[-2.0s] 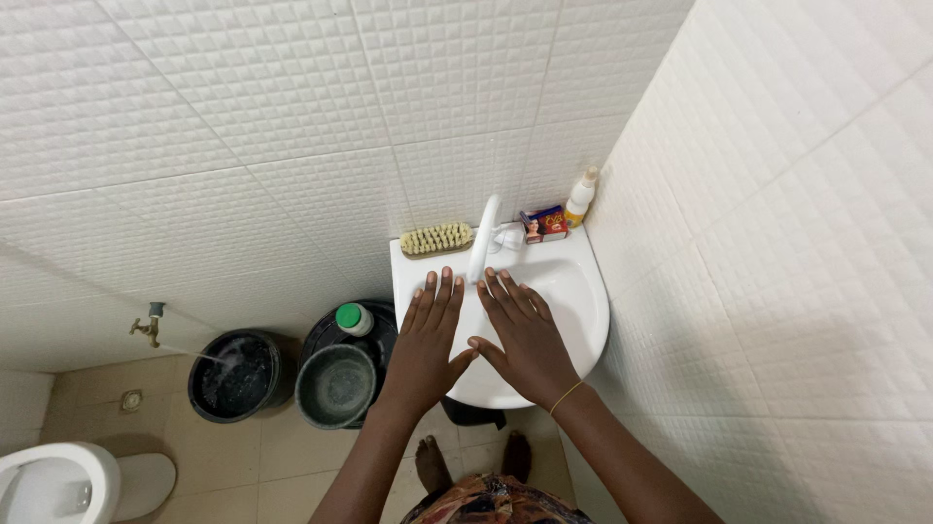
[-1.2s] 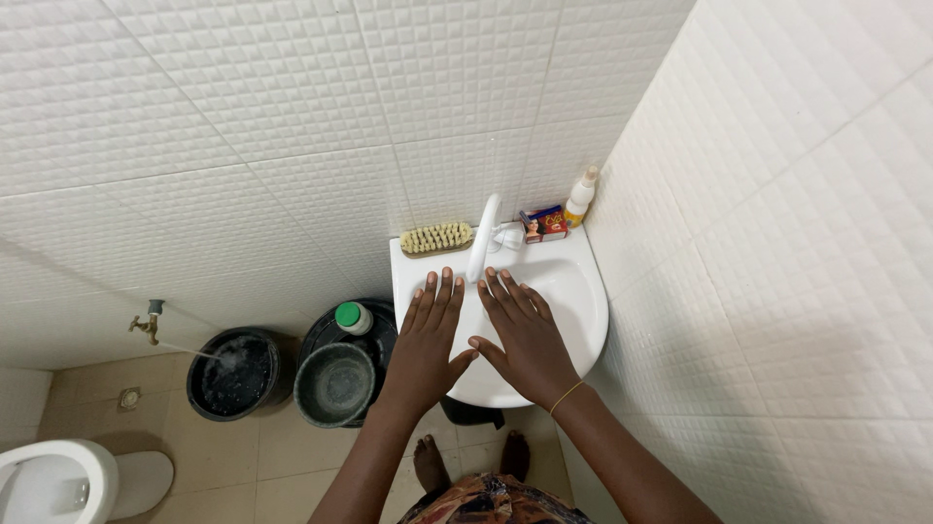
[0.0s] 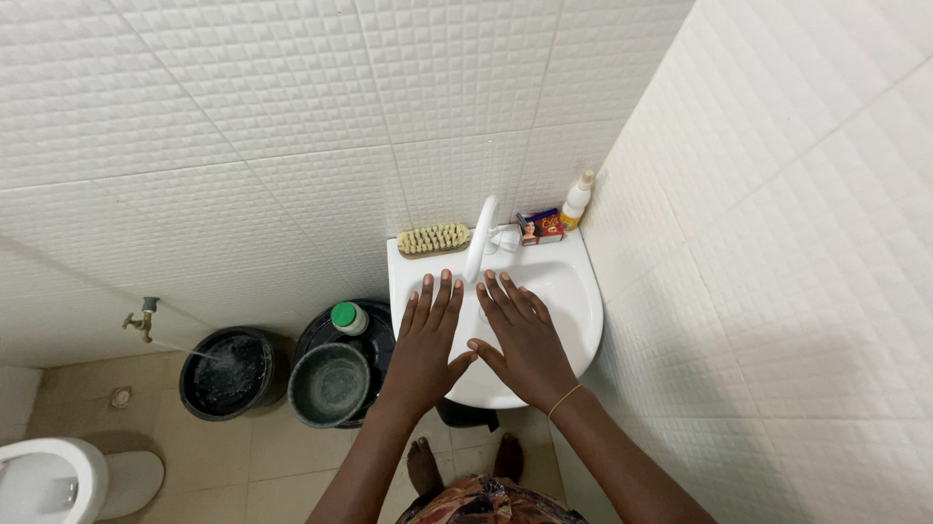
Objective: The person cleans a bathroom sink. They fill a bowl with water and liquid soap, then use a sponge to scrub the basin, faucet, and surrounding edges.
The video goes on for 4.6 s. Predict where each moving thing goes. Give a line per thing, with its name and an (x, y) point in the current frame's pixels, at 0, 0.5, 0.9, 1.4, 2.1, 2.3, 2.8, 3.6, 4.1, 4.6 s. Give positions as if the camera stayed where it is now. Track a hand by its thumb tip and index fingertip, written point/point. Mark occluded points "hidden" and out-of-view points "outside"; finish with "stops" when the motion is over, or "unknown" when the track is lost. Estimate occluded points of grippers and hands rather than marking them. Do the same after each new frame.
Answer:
brass tap handle: (130, 322) (130, 322) (130, 322) (130, 322) (130, 322) (130, 322) (16, 341) (61, 330) (65, 322) (102, 323)
left hand: (477, 352)/(457, 282) (454, 372)/(434, 328) (447, 468)/(440, 472) (334, 480)/(331, 482) (126, 452)/(126, 445) (93, 478)/(93, 469) (19, 506)/(21, 498) (43, 487)/(44, 478) stops
right hand: (468, 342)/(480, 286) (455, 365)/(451, 343) (474, 440)/(481, 439) (385, 473)/(387, 462) (229, 423)/(240, 421) (146, 403)/(153, 397) (117, 330)/(108, 318) (127, 319)/(142, 312) (129, 312)/(143, 317) (155, 301)/(160, 311)

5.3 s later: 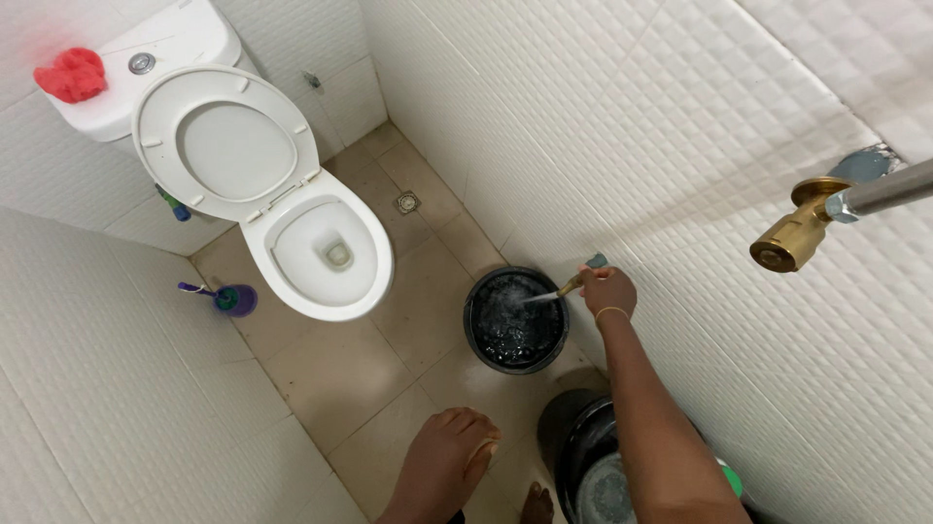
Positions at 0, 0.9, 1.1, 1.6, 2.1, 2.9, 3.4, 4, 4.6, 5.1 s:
brass tap handle: (586, 277) (591, 270) (585, 270) (584, 248) stops
cream-bristled scrub brush: outside outside outside outside outside outside outside outside (672, 487) (657, 456)
left hand: (492, 452)/(495, 442) (496, 450)/(499, 441) (492, 450)/(495, 439) (494, 438)/(497, 427) (580, 425)/(584, 410) outside outside/(887, 506) outside (706, 481)/(703, 448) (649, 476)/(642, 452)
right hand: (580, 268)/(586, 280) (577, 268)/(587, 278) (578, 265)/(584, 273) (568, 284)/(582, 272) (658, 465)/(659, 439) outside outside outside (681, 506)/(666, 496) (657, 469)/(663, 473)

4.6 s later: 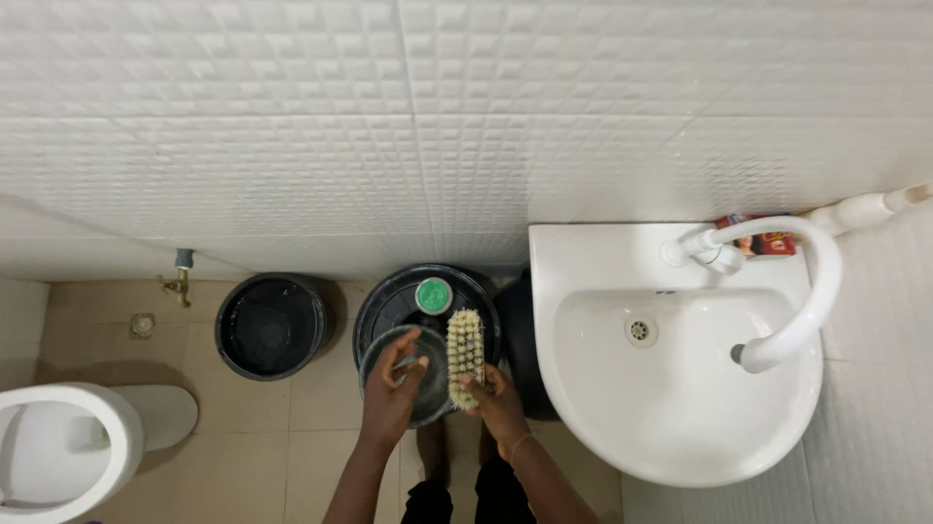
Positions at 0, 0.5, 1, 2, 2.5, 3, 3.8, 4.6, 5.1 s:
cream-bristled scrub brush: (465, 357) (484, 322) (484, 314) (452, 328) stops
white and yellow liquid soap bottle: (850, 215) (850, 215) (850, 215) (850, 215) (850, 215) (814, 220) (825, 295) (730, 370) (718, 382)
pump cap with dip tube: (908, 196) (908, 196) (908, 196) (908, 196) (908, 196) (790, 192) (769, 277) (678, 350) (670, 360)
red soap box with blue razor: (761, 237) (761, 237) (761, 237) (761, 237) (761, 237) (761, 237) (761, 237) (717, 246) (712, 242)
left hand: (423, 357)/(416, 329) (410, 384)/(407, 365) (416, 387)/(415, 369) (427, 404)/(438, 378) (561, 425)/(564, 399) (728, 400)/(721, 374) (832, 357)/(793, 282) (784, 401)/(737, 348) (770, 408)/(724, 357)
right hand: (461, 374)/(469, 366) (483, 336)/(498, 331) (487, 340)/(500, 323) (515, 453)/(513, 431) (657, 445)/(643, 421) (797, 241)/(853, 228) (833, 298)/(881, 269) (744, 270)/(749, 235) (741, 280)/(742, 243)

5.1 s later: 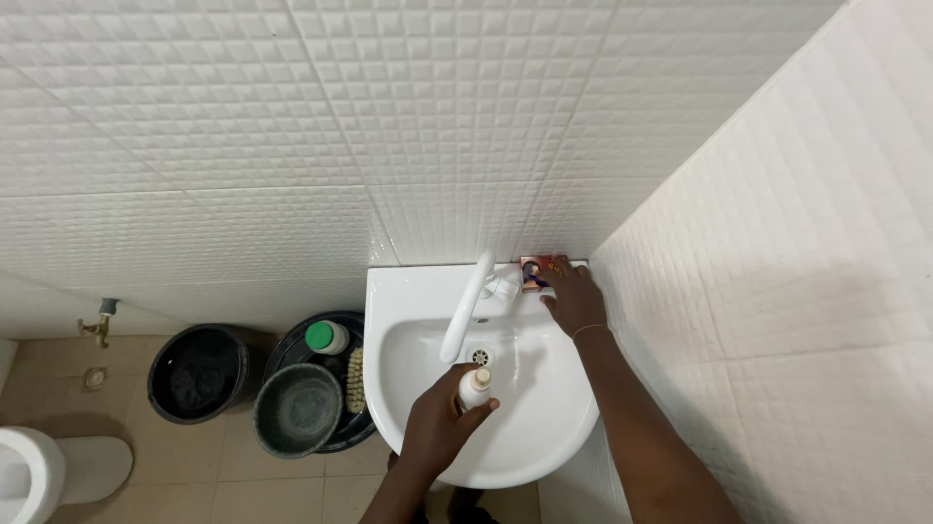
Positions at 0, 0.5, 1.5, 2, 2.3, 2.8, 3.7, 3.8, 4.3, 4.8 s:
white and yellow liquid soap bottle: (472, 390) (469, 392) (464, 402) (461, 406) (459, 408) (460, 409) (328, 449) (320, 443) (246, 399) (259, 367)
pump cap with dip tube: (483, 377) (479, 381) (473, 389) (471, 395) (469, 396) (471, 400) (320, 449) (314, 445) (235, 405) (247, 378)
red soap box with blue razor: (541, 272) (536, 283) (549, 291) (552, 283) (556, 289) (560, 291) (460, 414) (421, 431) (263, 376) (252, 330)
left hand: (498, 405)/(478, 370) (494, 406)/(476, 374) (487, 418)/(473, 389) (485, 424)/(471, 394) (482, 427)/(470, 397) (481, 432)/(469, 401) (317, 462)/(302, 434) (300, 455)/(287, 425) (209, 404)/(195, 382) (232, 370)/(216, 349)
right hand: (545, 303)/(541, 273) (534, 302)/(539, 285) (538, 311)/(561, 287) (546, 297)/(559, 292) (557, 283)/(568, 284) (542, 303)/(586, 283) (451, 431)/(468, 397) (412, 444)/(423, 412) (249, 392)/(260, 363) (252, 344)/(250, 317)

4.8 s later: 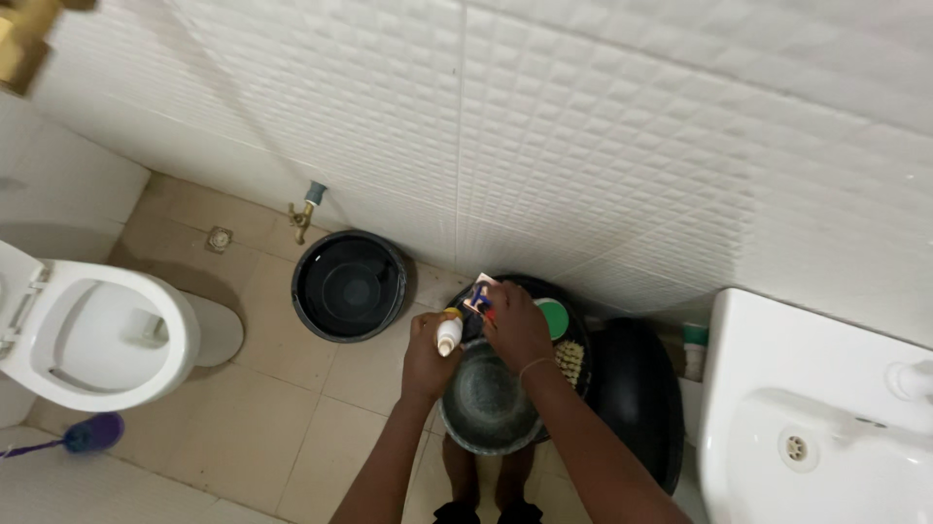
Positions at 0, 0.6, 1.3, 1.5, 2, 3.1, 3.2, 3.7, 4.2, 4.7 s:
white and yellow liquid soap bottle: (449, 332) (469, 328) (450, 336) (452, 371) (471, 403) (455, 422) (457, 422) (441, 425) (417, 431) (407, 434)
pump cap with dip tube: (445, 348) (468, 338) (456, 351) (464, 380) (502, 399) (493, 417) (493, 418) (528, 407) (542, 414) (550, 423)
left hand: (461, 349)/(452, 314) (477, 344)/(472, 312) (461, 353)/(452, 316) (464, 386)/(453, 348) (474, 407)/(465, 385) (460, 430)/(464, 408) (459, 431)/(464, 407) (438, 438)/(446, 409) (410, 442)/(416, 414) (405, 443)/(412, 413)
right hand: (484, 321)/(494, 287) (486, 301)/(491, 292) (483, 315)/(483, 305) (455, 379)/(473, 375) (465, 386)/(496, 414) (468, 435)/(482, 402) (470, 433)/(478, 399) (515, 420)/(510, 406) (528, 418)/(529, 405) (537, 425)/(537, 409)

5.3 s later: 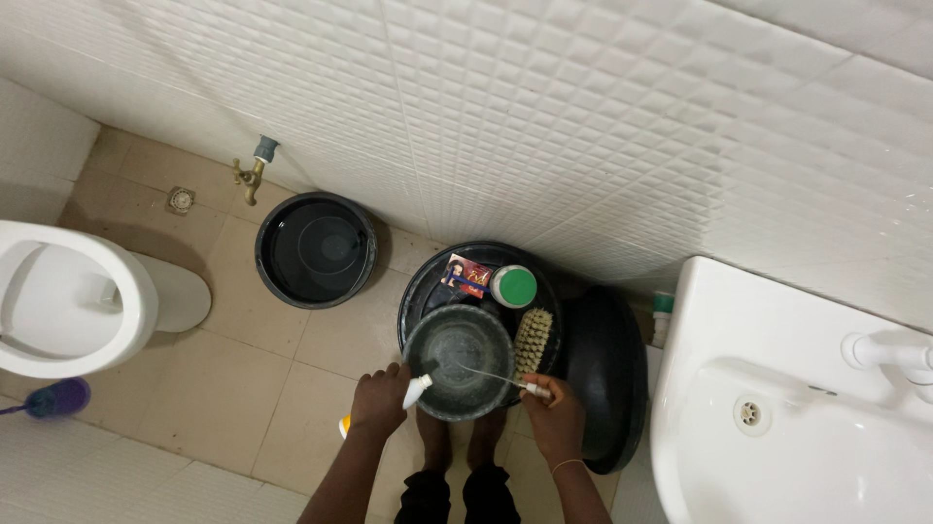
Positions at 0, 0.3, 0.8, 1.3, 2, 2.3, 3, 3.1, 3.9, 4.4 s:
white and yellow liquid soap bottle: (399, 399) (401, 397) (402, 399) (409, 392) (411, 389) (427, 389) (442, 396) stops
pump cap with dip tube: (535, 390) (536, 390) (535, 389) (534, 391) (527, 394) (482, 394) stops
left hand: (397, 408)/(403, 379) (398, 405)/(404, 378) (398, 407)/(403, 380) (410, 397)/(413, 375) (413, 388)/(416, 373) (425, 391)/(434, 374) (445, 396)/(454, 379) (445, 396)/(455, 379) (449, 398)/(459, 380) (454, 403)/(457, 385)
right hand: (523, 392)/(523, 378) (523, 392)/(523, 378) (522, 391)/(523, 378) (521, 392)/(521, 379) (516, 394)/(516, 383) (474, 400)/(465, 384) (464, 407)/(475, 381) (465, 407)/(475, 385) (468, 407)/(481, 400) (459, 407)/(471, 394)

